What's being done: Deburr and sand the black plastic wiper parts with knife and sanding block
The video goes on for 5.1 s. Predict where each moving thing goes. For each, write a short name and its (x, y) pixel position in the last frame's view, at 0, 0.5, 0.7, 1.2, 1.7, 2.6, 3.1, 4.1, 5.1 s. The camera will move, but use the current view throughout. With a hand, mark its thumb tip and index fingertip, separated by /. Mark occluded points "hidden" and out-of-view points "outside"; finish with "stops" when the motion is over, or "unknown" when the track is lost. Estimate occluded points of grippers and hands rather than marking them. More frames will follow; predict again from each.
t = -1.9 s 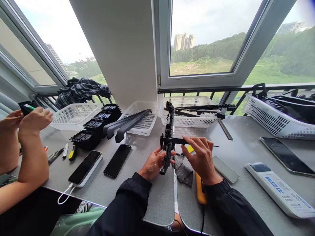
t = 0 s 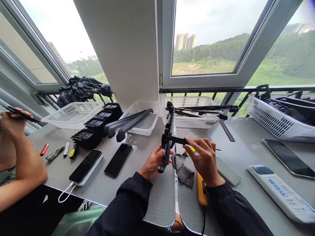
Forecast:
vernier caliper: (182, 141) (183, 140) (183, 140) (183, 142) (183, 144) (183, 142) (183, 142) (183, 142) (192, 136)
left hand: (166, 149)/(169, 148) (167, 150)/(168, 148) (167, 150)/(169, 148) (168, 151)/(170, 147) (168, 151)/(171, 149) (168, 151)/(171, 149) (167, 151)/(170, 148) (167, 151)/(170, 147) (173, 156)/(173, 149)
right hand: (185, 145)/(184, 137) (187, 144)/(185, 137) (186, 144)/(186, 138) (187, 145)/(186, 140) (184, 146)/(185, 141) (187, 145)/(185, 138) (186, 145)/(184, 138) (186, 145)/(185, 138) (197, 145)/(192, 142)

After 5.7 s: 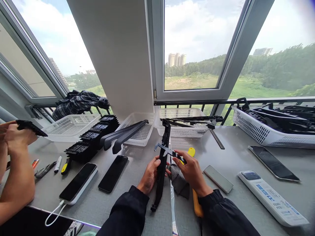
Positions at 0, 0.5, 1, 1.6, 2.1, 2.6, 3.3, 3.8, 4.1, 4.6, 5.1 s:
long black plastic wiper part: (163, 163) (161, 168) (161, 169) (159, 167) (158, 167) (155, 167) (154, 166) (158, 165) (163, 163) (160, 160) (157, 159)
vernier caliper: (171, 153) (172, 158) (173, 160) (173, 159) (171, 161) (176, 156) stops
yellow utility knife: (188, 155) (188, 155) (188, 155) (188, 155) (188, 155) (188, 155) (188, 155) (183, 156) (168, 147) (154, 157) (153, 163)
left hand: (161, 159)/(165, 157) (160, 159)/(165, 159) (161, 159)/(166, 161) (161, 160)/(160, 150) (161, 160)/(159, 150) (158, 157)/(162, 157) (154, 156)/(147, 148) (160, 158)/(162, 154) (163, 156)/(167, 150) (158, 152)/(163, 148) (155, 150)/(160, 147)
right hand: (174, 157)/(172, 152) (171, 160)/(180, 164) (170, 161)/(180, 164) (172, 162)/(179, 165) (169, 164)/(178, 166) (177, 157)/(181, 159) (183, 151)/(179, 145) (184, 162)/(182, 158) (180, 156)/(181, 152) (174, 163)/(182, 169) (168, 168)/(181, 176)

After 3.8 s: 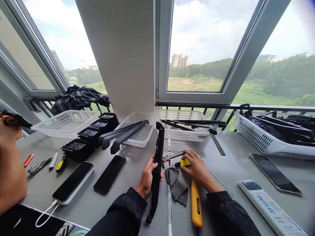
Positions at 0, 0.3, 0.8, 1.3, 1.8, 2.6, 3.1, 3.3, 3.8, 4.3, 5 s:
long black plastic wiper part: (157, 168) (162, 166) (160, 163) (156, 162) (155, 162) (151, 159) stops
yellow utility knife: (185, 163) (174, 155) (159, 164) (157, 171) (156, 171) (152, 177) (151, 180) (151, 181) (152, 182) stops
left hand: (159, 161)/(161, 156) (162, 159)/(166, 153) (158, 154)/(163, 150) (155, 152)/(160, 149) (153, 151)/(160, 150) (148, 147)/(154, 147) (145, 146)/(150, 146) (145, 146)/(150, 147) (146, 147)/(150, 148) stops
right hand: (184, 166)/(181, 161) (180, 159)/(181, 155) (174, 167)/(181, 173) (167, 172)/(180, 180) (167, 172)/(178, 179) (164, 179)/(176, 185) (162, 184)/(175, 188) (161, 185)/(176, 189) (161, 188)/(176, 190) (162, 188)/(177, 190) (161, 191)/(176, 190)

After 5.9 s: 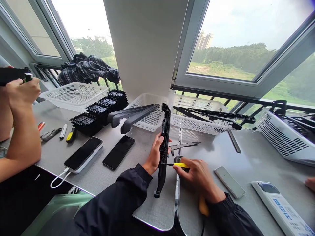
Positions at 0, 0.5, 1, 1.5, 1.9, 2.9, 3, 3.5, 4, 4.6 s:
long black plastic wiper part: (164, 149) (166, 150) (166, 149) (167, 148) (170, 150) (166, 143) (165, 141) (165, 135) (165, 131) (166, 130)
yellow utility knife: (181, 165) (182, 161) (183, 161) (184, 160) (184, 161) (185, 160) (185, 161) (192, 156) (193, 155) (190, 156)
left hand: (163, 135)/(167, 137) (165, 137)/(171, 137) (164, 136)/(171, 137) (164, 136)/(172, 137) (166, 138)/(176, 137) (167, 139)/(167, 129) (166, 138)/(165, 128) (170, 139)/(161, 126) (175, 143)/(159, 122) (178, 145)/(161, 122)
right hand: (173, 165)/(185, 171) (175, 162)/(186, 169) (177, 162)/(187, 169) (178, 160)/(187, 167) (178, 161)/(185, 166) (180, 160)/(186, 165) (179, 160)/(185, 165) (185, 153)/(188, 160) (188, 152)/(188, 158) (185, 153)/(189, 163)

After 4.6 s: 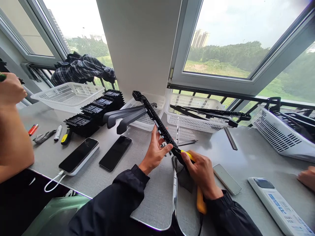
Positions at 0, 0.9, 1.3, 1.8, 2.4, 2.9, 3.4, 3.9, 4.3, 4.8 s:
long black plastic wiper part: (162, 130) (160, 127) (162, 130) (159, 127) (164, 134) (165, 147) (168, 148) (167, 151) (168, 150) (164, 158)
yellow utility knife: (187, 155) (188, 154) (186, 155) (188, 153) (189, 154) (183, 159) (192, 151) (192, 152) (193, 150) (188, 153)
left hand: (174, 144)/(157, 122) (174, 146)/(156, 122) (174, 145)/(158, 123) (172, 145)/(154, 123) (167, 147)/(159, 124) (167, 147)/(171, 131) (168, 152)/(175, 136) (169, 149)/(176, 138) (171, 149)/(173, 138) (170, 146)/(171, 139)
right hand: (182, 152)/(186, 162) (183, 152)/(181, 155) (182, 155)/(183, 162) (183, 152)/(182, 154) (184, 154)/(184, 154) (180, 160)/(182, 164) (187, 152)/(190, 156) (188, 152)/(189, 156) (188, 151)/(189, 155) (185, 154)/(185, 157)

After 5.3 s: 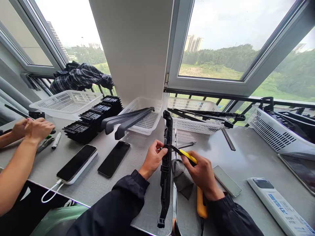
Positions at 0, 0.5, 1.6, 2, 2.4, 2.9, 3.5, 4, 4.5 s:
long black plastic wiper part: (167, 165) (168, 163) (163, 173) (165, 174) (166, 174) (161, 172) (163, 173) (168, 177) (169, 181)
yellow utility knife: (187, 155) (187, 155) (195, 151) (189, 154) (193, 153) (187, 156) (192, 152) (186, 156) (187, 162)
left hand: (170, 148)/(163, 148) (170, 148)/(165, 142) (171, 161)/(174, 144) (174, 161)/(172, 143) (176, 161)/(175, 144) (172, 152)/(169, 144) (177, 157)/(170, 153) (176, 154)/(178, 155) (177, 153)/(176, 159)
right hand: (182, 156)/(183, 159) (182, 156)/(183, 159) (190, 150)/(190, 154) (184, 154)/(184, 158) (188, 153)/(188, 156) (182, 156)/(183, 159) (188, 152)/(186, 152) (185, 157)/(180, 155) (179, 158)/(183, 165)

